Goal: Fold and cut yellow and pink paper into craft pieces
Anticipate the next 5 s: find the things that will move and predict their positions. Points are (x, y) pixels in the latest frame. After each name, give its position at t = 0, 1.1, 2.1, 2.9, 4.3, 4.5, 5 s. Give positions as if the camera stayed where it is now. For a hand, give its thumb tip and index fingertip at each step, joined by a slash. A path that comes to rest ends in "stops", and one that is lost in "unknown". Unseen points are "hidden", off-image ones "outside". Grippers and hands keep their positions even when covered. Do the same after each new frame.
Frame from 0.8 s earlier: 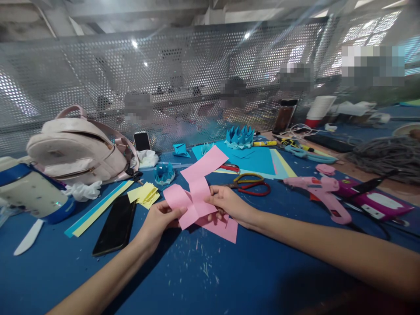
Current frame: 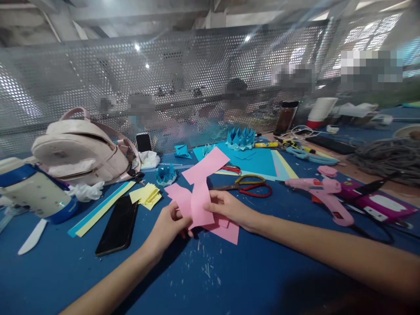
wide pink paper sheet: (205, 164) (203, 167) (211, 187) (209, 237) (205, 225) (204, 225) (205, 228)
left hand: (200, 217)/(196, 210) (194, 212)/(193, 236) (199, 198)/(202, 166) (194, 231)/(202, 216) (191, 250)/(204, 241) (187, 247)/(203, 234) (189, 253)/(203, 241)
right hand: (202, 205)/(199, 201) (217, 166)/(214, 155) (223, 169)/(212, 169) (227, 222)/(220, 217) (225, 232)/(213, 233) (224, 231)/(213, 234) (223, 233)/(211, 232)

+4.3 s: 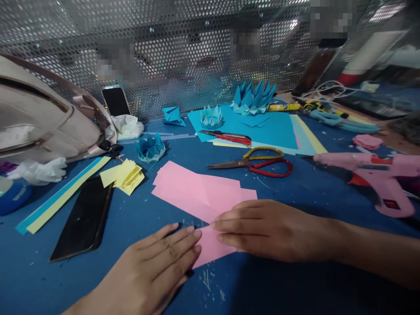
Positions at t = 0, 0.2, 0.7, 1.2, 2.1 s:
left hand: (182, 271)/(203, 251) (176, 266)/(201, 244) (180, 265)/(201, 250) (181, 269)/(201, 254) (180, 303)/(200, 259)

